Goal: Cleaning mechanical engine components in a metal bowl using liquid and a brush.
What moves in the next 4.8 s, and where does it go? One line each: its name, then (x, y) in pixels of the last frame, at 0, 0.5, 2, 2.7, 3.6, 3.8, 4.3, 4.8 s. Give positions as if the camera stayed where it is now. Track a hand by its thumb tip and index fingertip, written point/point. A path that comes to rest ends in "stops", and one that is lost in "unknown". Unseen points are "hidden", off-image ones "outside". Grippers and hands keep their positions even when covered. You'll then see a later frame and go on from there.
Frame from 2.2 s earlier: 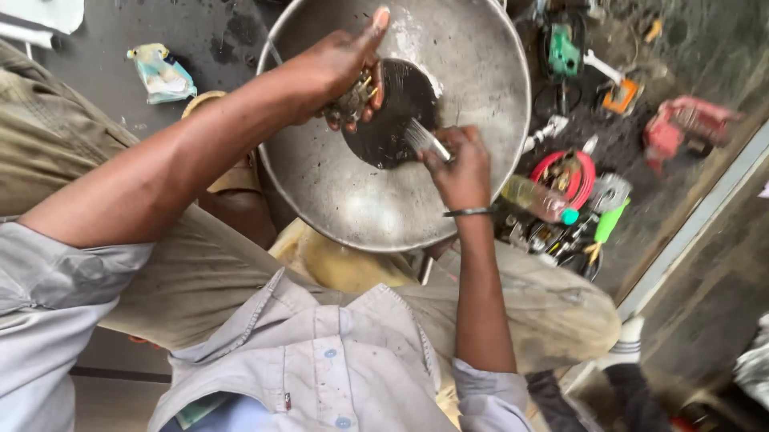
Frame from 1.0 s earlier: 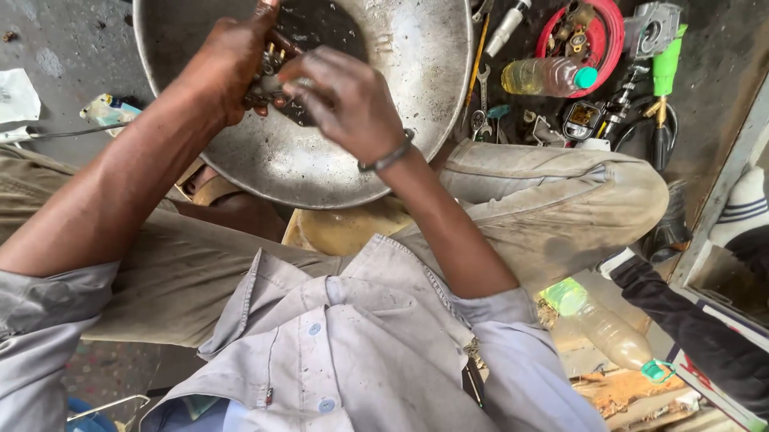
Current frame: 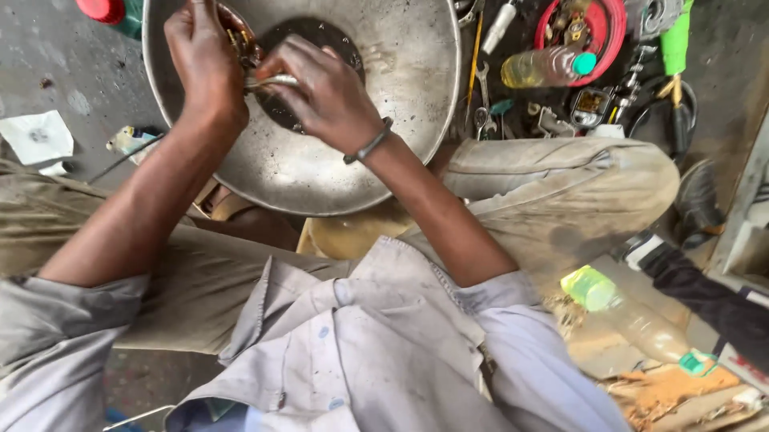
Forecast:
small metal carburetor with black cable: (243, 50) (247, 54) (284, 104) (279, 112) (271, 91) (276, 95) (279, 100) (282, 80)
small cleaning brush: (272, 82) hidden (313, 71) (308, 97) (334, 50) (306, 73) (308, 76) hidden
left hand: outside/(221, 33) outside/(225, 17) (281, 43)/(309, 69) (277, 33)/(304, 62) (282, 56)/(289, 72) (280, 49)/(300, 65) (282, 52)/(294, 74) (284, 43)/(284, 69)
right hand: (276, 83)/(277, 65) (343, 75)/(318, 46) (304, 80)/(292, 66) (334, 76)/(297, 88) (314, 60)/(311, 55) (291, 76)/(293, 64) (296, 87)/(295, 68) (310, 84)/(301, 55)

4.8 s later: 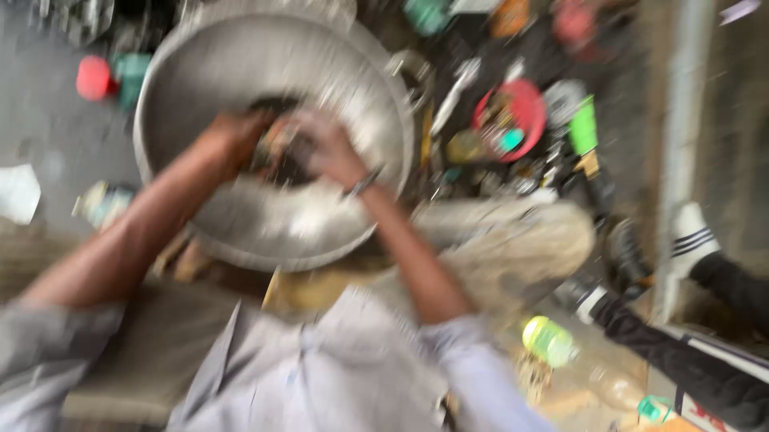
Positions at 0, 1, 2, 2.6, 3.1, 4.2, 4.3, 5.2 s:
small metal carburetor with black cable: (264, 146) (255, 169) (263, 147) (260, 132) (254, 136) (236, 125) stops
small cleaning brush: hidden hidden (285, 133) (289, 100) (303, 138) (276, 118) (280, 134) (264, 135)
left hand: (268, 117)/(266, 138) (250, 134)/(253, 147) (258, 114)/(262, 111) (259, 104)/(265, 109) (238, 89)/(247, 104) (233, 103)/(237, 101) (235, 102)/(241, 103) (224, 100)/(231, 103)
right hand: (290, 149)/(283, 126) (281, 162)/(282, 154) (295, 128)/(271, 124) (281, 122)/(279, 107) (294, 137)/(287, 130) (270, 126)/(265, 118) (268, 130)/(265, 122) (271, 144)/(257, 129)

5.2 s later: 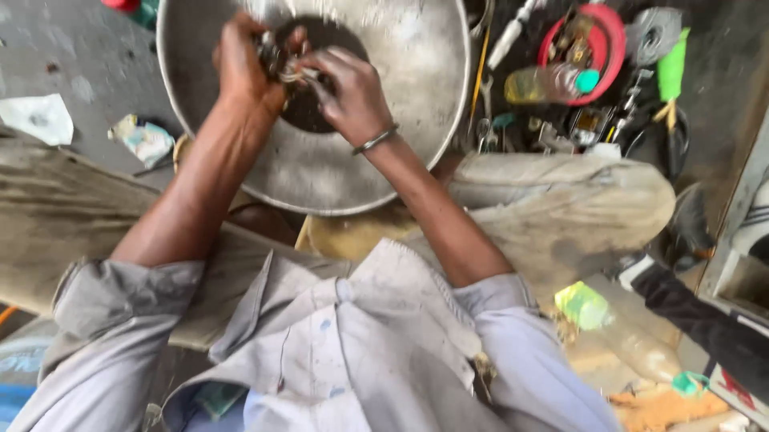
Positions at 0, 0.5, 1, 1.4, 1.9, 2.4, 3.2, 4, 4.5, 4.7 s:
small metal carburetor with black cable: (274, 58) (285, 74) (305, 82) (305, 85) (312, 78) (312, 66) (306, 86) (309, 77) (314, 89) (307, 83)
small cleaning brush: (305, 74) (343, 96) (329, 73) (322, 85) (337, 79) (352, 62) hidden (336, 59) (322, 65) hidden
left hand: (261, 29)/(268, 33) (262, 12)/(275, 34) (305, 38)/(305, 36) (314, 53)/(323, 60) (320, 59)/(316, 58) (305, 41)/(315, 53) (307, 38)/(325, 56) (313, 46)/(313, 42) (300, 42)/(327, 64) (299, 32)/(325, 52)
right hand: (312, 85)/(298, 67) (344, 83)/(337, 65) (329, 75)/(320, 56) (336, 81)/(318, 74) (354, 77)/(329, 68) (346, 74)/(343, 63) (352, 77)/(325, 68) (324, 69)/(321, 55) (322, 74)/(315, 60) (339, 81)/(324, 73)

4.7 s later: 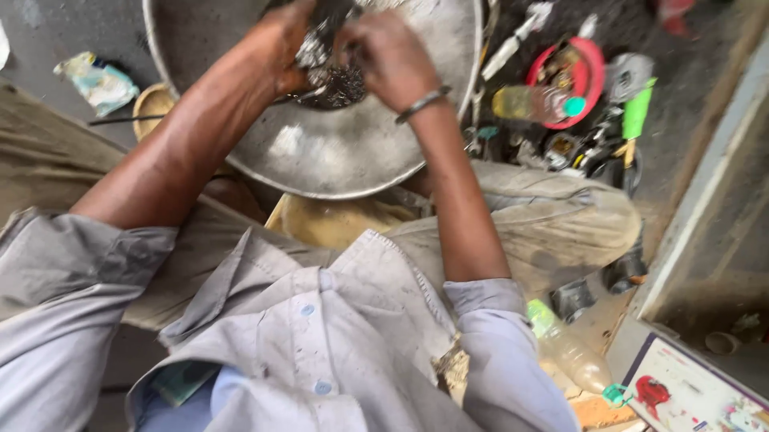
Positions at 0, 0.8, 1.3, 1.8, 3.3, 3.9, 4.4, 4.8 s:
small metal carburetor with black cable: (312, 50) (318, 52) (314, 53) (297, 4) (268, 3) (268, 6) outside (284, 23)
small cleaning brush: hidden hidden hidden hidden (311, 25) (312, 34) (331, 2) (343, 66)
left hand: outside/(336, 21) outside outside/(310, 13) outside outside outside outside outside
right hand: (351, 54)/(338, 43) (350, 45)/(333, 34) (356, 53)/(346, 45) (349, 23)/outside (313, 18)/outside (312, 30)/(316, 7) (328, 27)/(334, 6) (358, 49)/(354, 44)

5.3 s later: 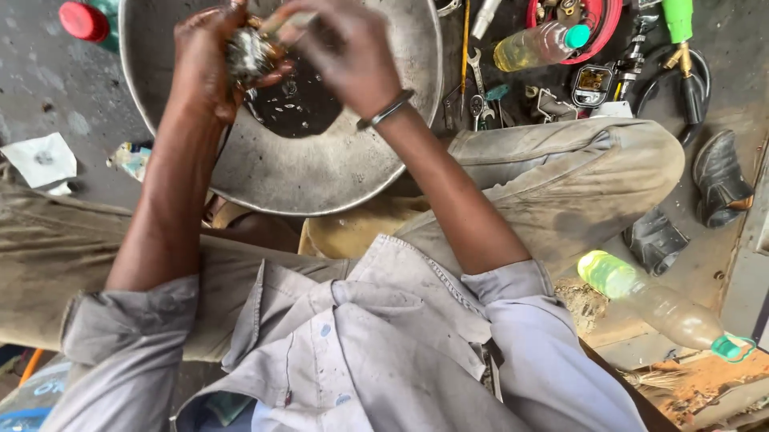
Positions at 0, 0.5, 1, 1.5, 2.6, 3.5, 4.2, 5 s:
small metal carburetor with black cable: (250, 55) (252, 66) (247, 55) (264, 64) (259, 47) (251, 49) (251, 53) (286, 77)
small cleaning brush: (292, 26) (291, 19) (270, 50) (297, 24) (296, 29) (295, 47) (289, 36) (304, 49)
left hand: (238, 12)/(238, 17) (249, 25)/(259, 28) (248, 13)/(269, 32) (265, 21)/(272, 30) (263, 69)/(261, 31) (261, 69)/(262, 41) (250, 78)/(243, 10) (293, 106)/(272, 39)
right hand: (303, 25)/(297, 8) (301, 28)/(294, 20) (279, 51)/(272, 36) (298, 29)/(293, 17) (310, 24)/(306, 5) (303, 42)/(296, 30) (296, 38)/(290, 19) (299, 46)/(287, 29)

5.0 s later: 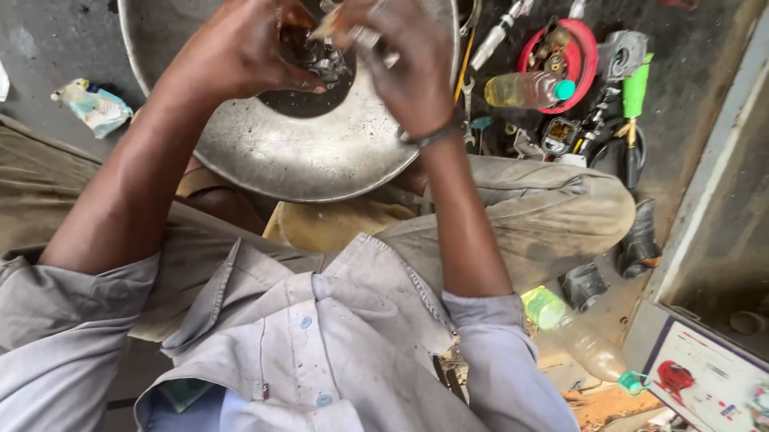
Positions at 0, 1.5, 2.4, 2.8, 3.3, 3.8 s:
small metal carburetor with black cable: (322, 55) (314, 49) (335, 23) (316, 2) (326, 13) (315, 33)
left hand: (321, 85)/(319, 14) (326, 97)/(306, 7) (324, 52)/(316, 2) (298, 21)/outside (267, 23)/outside (269, 30)/(290, 8)
right hand: (349, 29)/(345, 9) (322, 79)/(321, 25) (357, 57)/outside (326, 68)/(354, 83) (353, 16)/(358, 4) (338, 38)/(330, 12)

